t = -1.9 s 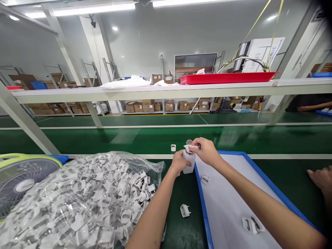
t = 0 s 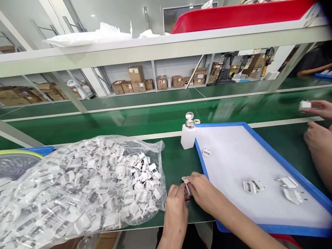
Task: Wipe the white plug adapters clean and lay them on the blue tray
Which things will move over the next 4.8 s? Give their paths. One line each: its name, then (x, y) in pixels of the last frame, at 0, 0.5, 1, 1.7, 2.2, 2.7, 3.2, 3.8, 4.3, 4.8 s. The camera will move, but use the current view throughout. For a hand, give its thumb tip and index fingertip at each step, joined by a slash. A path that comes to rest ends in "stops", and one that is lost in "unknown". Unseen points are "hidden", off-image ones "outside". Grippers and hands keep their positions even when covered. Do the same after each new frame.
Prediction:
white wiping cloth: (186, 181) (195, 199) (194, 224) (224, 209) (223, 208) (255, 170) (292, 184) (268, 187) (262, 179) (272, 187)
white plug adapter: (186, 190) (182, 197) (185, 201) (203, 222) (215, 218) (254, 179) (247, 170) (253, 172) (257, 173) (265, 187)
left hand: (179, 196)/(190, 187) (177, 200)/(181, 189) (178, 208)/(184, 194) (214, 233)/(211, 218) (227, 234)/(229, 236) (259, 182)/(254, 177) (239, 168)/(252, 173) (262, 176)/(241, 167) (263, 174)/(259, 175) (261, 186)/(275, 199)
right hand: (185, 185)/(185, 189) (186, 191)/(179, 196) (200, 223)/(186, 216) (228, 223)/(225, 215) (225, 227)/(215, 212) (260, 184)/(249, 178) (291, 184)/(281, 174) (264, 187)/(250, 178) (264, 185)/(257, 175) (271, 185)/(261, 191)

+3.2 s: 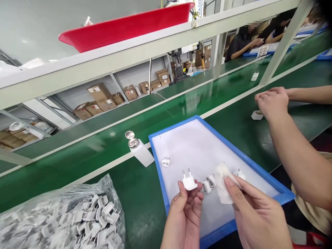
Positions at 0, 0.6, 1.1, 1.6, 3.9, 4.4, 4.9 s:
white wiping cloth: (225, 183) (201, 202) (194, 195) (198, 206) (178, 228) (205, 209) (188, 215)
white plug adapter: (189, 183) (186, 190) (182, 195) (184, 217) (192, 161) stops
white plug adapter: hidden hidden hidden hidden (148, 207) (147, 210) (154, 220)
left hand: (185, 181)/(194, 183) (194, 192)/(183, 181) (188, 193)/(193, 190) (185, 214)/(203, 220) (148, 215)/(149, 199) (145, 217)/(147, 200) (153, 229)/(154, 212)
right hand: (222, 186)/(218, 173) (196, 205)/(188, 195) (196, 203)/(190, 191) (195, 206)/(190, 216) (183, 227)/(185, 216) (206, 211)/(206, 206) (183, 219)/(187, 209)

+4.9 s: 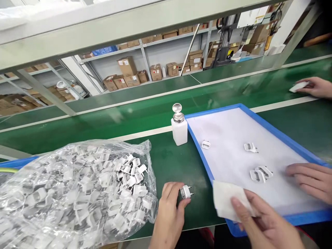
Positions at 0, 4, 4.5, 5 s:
white wiping cloth: (230, 201) hidden hidden (204, 207)
white plug adapter: (185, 192) (203, 227) (194, 205) (198, 196)
left hand: (183, 198)/(186, 185) (214, 237)/(217, 225) (194, 210)/(196, 200) (187, 203)/(197, 189)

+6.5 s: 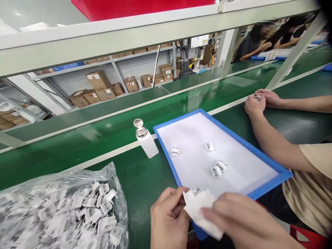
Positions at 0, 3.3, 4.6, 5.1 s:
white dispenser bottle with metal cap: (147, 142) (147, 142) (142, 149) (143, 149)
white wiping cloth: (203, 212) hidden (166, 156) (167, 159)
white plug adapter: (190, 196) (164, 210) (163, 217) (163, 217)
left hand: (193, 198)/(195, 192) (162, 223)/(164, 199) (141, 155)/(153, 139) (143, 153)/(156, 142)

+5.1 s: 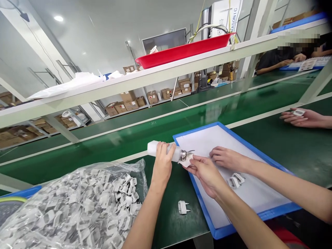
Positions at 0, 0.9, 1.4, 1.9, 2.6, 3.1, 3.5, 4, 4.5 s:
white wiping cloth: (186, 160) (191, 165) (204, 192) (191, 213) (190, 213) (197, 208) (187, 200) (182, 216) (182, 216)
white plug adapter: (183, 207) (183, 207) (183, 207) (177, 205) (177, 205) (180, 205) (182, 207) (176, 209) (175, 209)
left hand: (167, 155)/(177, 147) (170, 143)/(167, 141) (174, 188)/(178, 178) (176, 208)/(178, 199) (178, 218)/(176, 204) (182, 219)/(172, 206) (175, 213)/(184, 203) (168, 213)/(179, 205) (167, 214)/(179, 205)
right hand: (186, 154)/(184, 155) (194, 164)/(190, 159) (204, 188)/(205, 185) (192, 214)/(190, 209) (191, 212)/(191, 208) (198, 208)/(198, 205) (194, 220)/(186, 203) (188, 231)/(178, 218) (183, 233)/(176, 228)

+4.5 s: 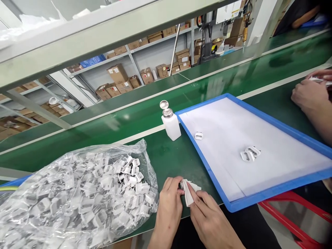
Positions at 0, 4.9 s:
left hand: (174, 191)/(186, 181) (132, 178)/(136, 175)

